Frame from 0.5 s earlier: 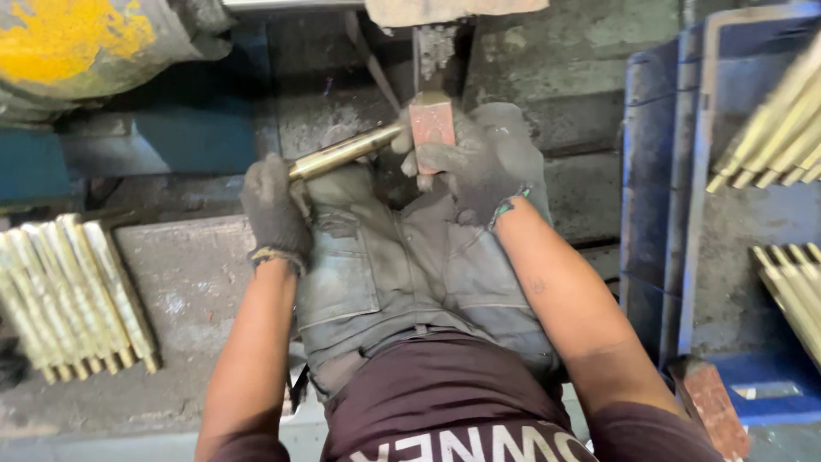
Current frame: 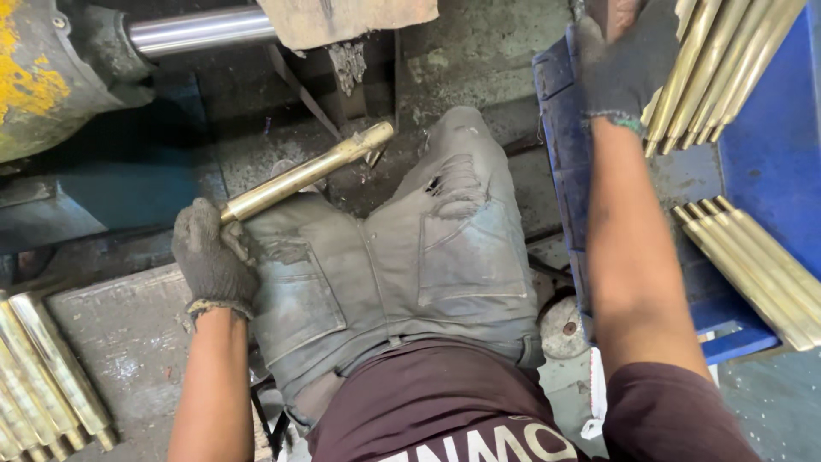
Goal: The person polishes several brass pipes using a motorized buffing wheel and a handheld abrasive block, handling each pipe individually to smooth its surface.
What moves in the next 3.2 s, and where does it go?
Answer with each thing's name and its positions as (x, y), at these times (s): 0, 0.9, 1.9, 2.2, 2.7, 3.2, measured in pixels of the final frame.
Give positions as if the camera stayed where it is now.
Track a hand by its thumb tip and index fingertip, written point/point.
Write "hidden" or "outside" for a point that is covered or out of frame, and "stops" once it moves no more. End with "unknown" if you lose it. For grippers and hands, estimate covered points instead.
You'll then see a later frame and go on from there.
brass pipe: (305, 173) (342, 149) (348, 123) (347, 125) (342, 119) (340, 126)
reddish abrasive block: (621, 15) (602, 37) (602, 37) (602, 37) hidden hidden
left hand: (198, 200)/(215, 210) (219, 144)/(243, 157) (243, 114)/(258, 125) (236, 112)/(255, 122) (241, 115)/(255, 125) (229, 110)/(244, 127)
right hand: (582, 31)/outside (409, 153)/(412, 132) (404, 129)/(404, 122) (404, 122)/(415, 108) (402, 124)/(402, 132) (398, 128)/(408, 113)

